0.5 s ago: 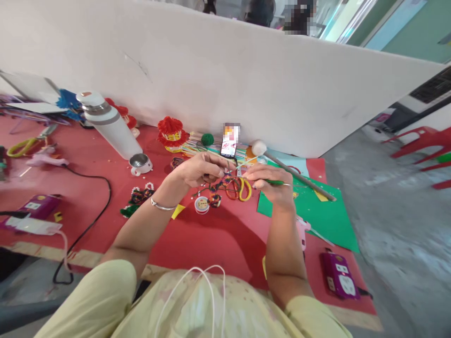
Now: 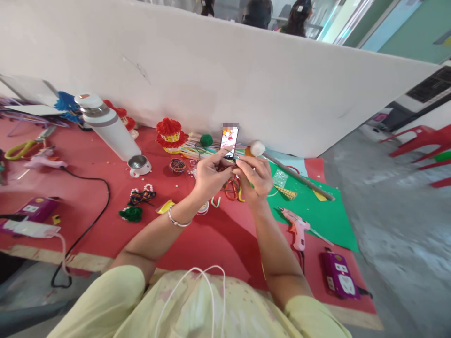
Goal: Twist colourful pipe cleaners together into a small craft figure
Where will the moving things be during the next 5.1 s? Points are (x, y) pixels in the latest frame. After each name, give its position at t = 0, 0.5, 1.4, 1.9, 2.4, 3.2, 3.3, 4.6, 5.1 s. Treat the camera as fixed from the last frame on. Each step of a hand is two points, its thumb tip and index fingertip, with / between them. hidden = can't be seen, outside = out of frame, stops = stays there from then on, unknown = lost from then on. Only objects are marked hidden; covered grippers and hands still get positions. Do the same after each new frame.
green-handled crochet hook: (249, 182) (265, 175) (260, 186) (263, 175) (249, 179) (258, 182) (259, 181) (261, 181) (254, 178)
multicoloured yarn craft piece: (230, 168) (226, 180) (228, 180) (232, 178) (228, 172) (220, 177) (220, 177) (220, 176) (227, 176)
left hand: (239, 169)/(237, 148) (233, 178)/(239, 165) (230, 173)/(234, 162) (235, 175)/(239, 167) (234, 164)/(235, 153) (227, 173)/(232, 166) (227, 174)/(232, 167) (224, 174)/(230, 167) (234, 168)/(237, 155)
right hand: (237, 171)/(237, 162) (253, 174)/(244, 173) (235, 183)/(233, 172) (250, 175)/(241, 172) (234, 171)/(231, 163) (238, 181)/(235, 174) (239, 180)/(236, 175) (242, 184)/(240, 173) (239, 171)/(235, 166)

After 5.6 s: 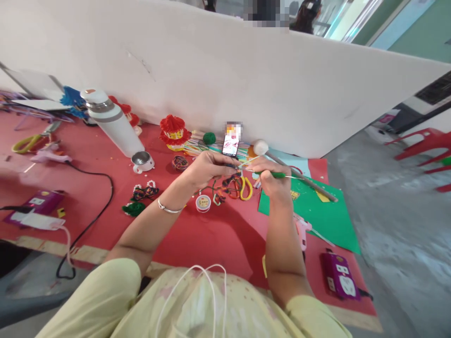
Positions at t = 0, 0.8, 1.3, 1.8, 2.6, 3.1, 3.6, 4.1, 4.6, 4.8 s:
green-handled crochet hook: (273, 175) (263, 181) (259, 184) (256, 172) (250, 178) (263, 178) (273, 181) (266, 184) (259, 173) (258, 176)
left hand: (238, 173)/(240, 164) (234, 172)/(238, 167) (232, 170)/(235, 166) (236, 170)/(234, 165) (237, 162)/(235, 148) (232, 164)/(234, 155) (232, 171)/(237, 163) (228, 166)/(234, 157) (233, 161)/(237, 145) (232, 162)/(237, 148)
right hand: (260, 173)/(250, 170) (241, 177)/(237, 174) (234, 178)/(231, 171) (243, 170)/(234, 160) (234, 170)/(231, 161) (248, 175)/(244, 165) (251, 182)/(246, 174) (243, 179)/(240, 171) (249, 167)/(240, 161) (244, 172)/(240, 164)

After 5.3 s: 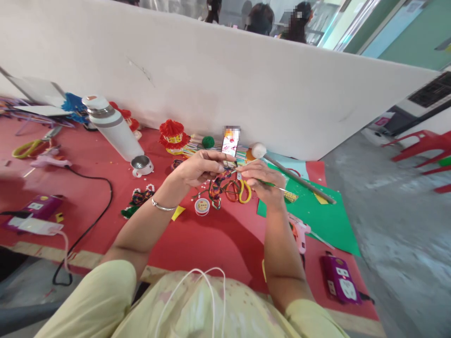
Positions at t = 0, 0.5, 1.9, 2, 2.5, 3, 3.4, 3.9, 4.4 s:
green-handled crochet hook: (266, 185) (253, 180) (253, 182) (252, 184) (266, 173) (269, 178) (254, 190) (266, 174) (253, 180)
multicoloured yarn craft piece: (223, 178) (231, 172) (232, 171) (232, 170) (241, 181) (231, 178) (231, 174) (230, 183) (230, 172)
left hand: (224, 171)/(233, 160) (230, 164)/(232, 148) (232, 168)/(234, 150) (233, 167)/(234, 150) (241, 174)/(243, 162) (233, 173)/(239, 171) (232, 168)/(233, 162) (233, 180)/(234, 175) (233, 164)/(232, 152)
right hand: (245, 183)/(241, 176) (236, 171)/(234, 164) (237, 171)/(236, 164) (239, 171)/(239, 164) (259, 172)/(250, 166) (251, 175)/(245, 174) (234, 180)/(233, 172) (251, 169)/(243, 178) (235, 171)/(233, 163)

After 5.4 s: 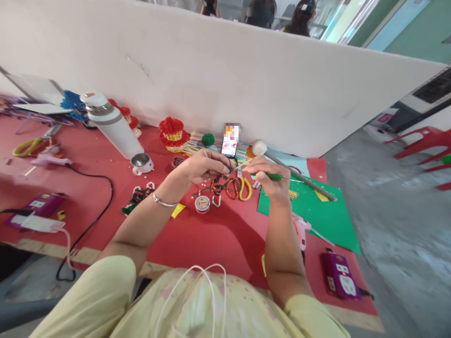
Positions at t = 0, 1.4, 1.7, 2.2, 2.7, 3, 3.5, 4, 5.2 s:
green-handled crochet hook: (270, 177) (264, 173) (254, 179) (273, 172) (272, 175) (255, 189) (260, 180) (254, 177) (265, 181)
multicoloured yarn craft piece: (226, 176) (230, 180) (234, 166) (231, 176) (230, 176) (228, 172) (224, 176) (232, 179) (221, 175)
left hand: (230, 174)/(233, 169) (238, 174)/(242, 166) (242, 165)/(240, 150) (237, 175)/(243, 165) (235, 173)/(241, 167) (230, 165)/(233, 162) (229, 171)/(234, 166) (236, 168)/(235, 160) (229, 170)/(228, 166)
right hand: (255, 174)/(249, 172) (262, 171)/(249, 169) (237, 169)/(238, 160) (263, 168)/(253, 170) (249, 170)/(245, 172) (233, 175)/(229, 169) (237, 177)/(234, 172) (236, 170)/(236, 161) (244, 182)/(241, 172)

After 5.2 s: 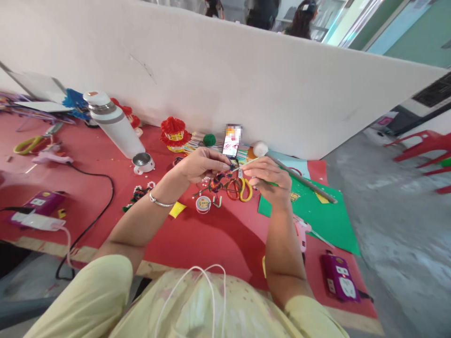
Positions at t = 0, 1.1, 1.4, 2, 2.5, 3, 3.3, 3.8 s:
green-handled crochet hook: (268, 182) (272, 175) (271, 174) (271, 176) (276, 182) (275, 181) (261, 176) (264, 172)
multicoloured yarn craft piece: (223, 176) (233, 184) (240, 178) (233, 181) (225, 177) (220, 181) (231, 177) (235, 176)
left hand: (231, 171)/(230, 166) (240, 169)/(236, 162) (245, 164)/(241, 161) (240, 170)/(238, 161) (230, 176)/(232, 167) (228, 177)/(232, 172) (239, 170)/(241, 163) (238, 168)/(240, 141)
right hand: (246, 183)/(244, 173) (260, 174)/(252, 166) (261, 172)/(254, 166) (255, 175)/(251, 166) (253, 185)/(249, 174) (253, 183)/(248, 178) (241, 173)/(240, 164) (252, 171)/(247, 163)

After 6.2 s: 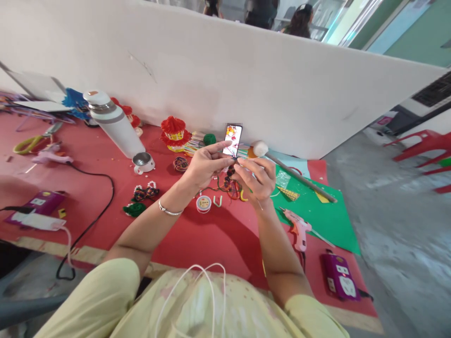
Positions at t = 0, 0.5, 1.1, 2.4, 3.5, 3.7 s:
green-handled crochet hook: (253, 177) (260, 178) (251, 178) (260, 172) (264, 172) (266, 170)
left hand: (236, 161)/(234, 144) (232, 167)/(235, 150) (240, 163)/(238, 146) (238, 167)/(244, 158) (241, 162)/(239, 147) (241, 165)/(241, 145)
right hand: (233, 175)/(232, 168) (242, 176)/(237, 172) (235, 169)/(235, 160) (250, 170)/(242, 164) (254, 168)/(248, 161) (262, 165)/(252, 163)

